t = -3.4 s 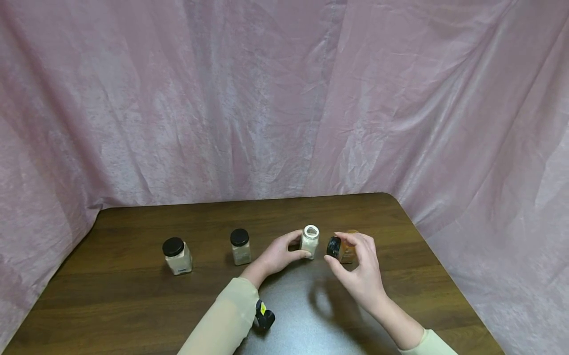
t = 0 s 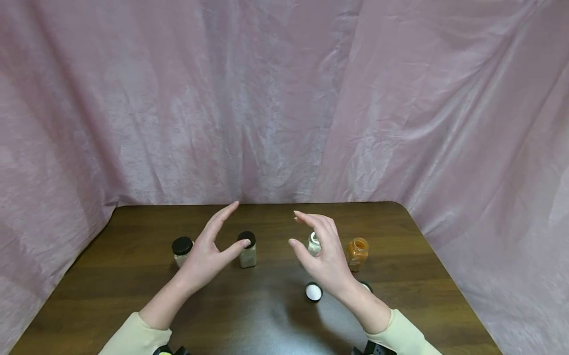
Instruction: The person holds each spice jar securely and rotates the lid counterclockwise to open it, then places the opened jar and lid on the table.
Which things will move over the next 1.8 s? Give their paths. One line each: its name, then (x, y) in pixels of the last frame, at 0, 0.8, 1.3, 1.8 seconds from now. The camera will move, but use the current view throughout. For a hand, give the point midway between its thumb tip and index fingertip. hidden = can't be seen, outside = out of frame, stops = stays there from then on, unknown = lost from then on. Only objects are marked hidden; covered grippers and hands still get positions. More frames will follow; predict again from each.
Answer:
left hand: (241, 222) (240, 245) (244, 245) (246, 247)
right hand: (290, 226) (252, 231) (242, 237) (240, 237)

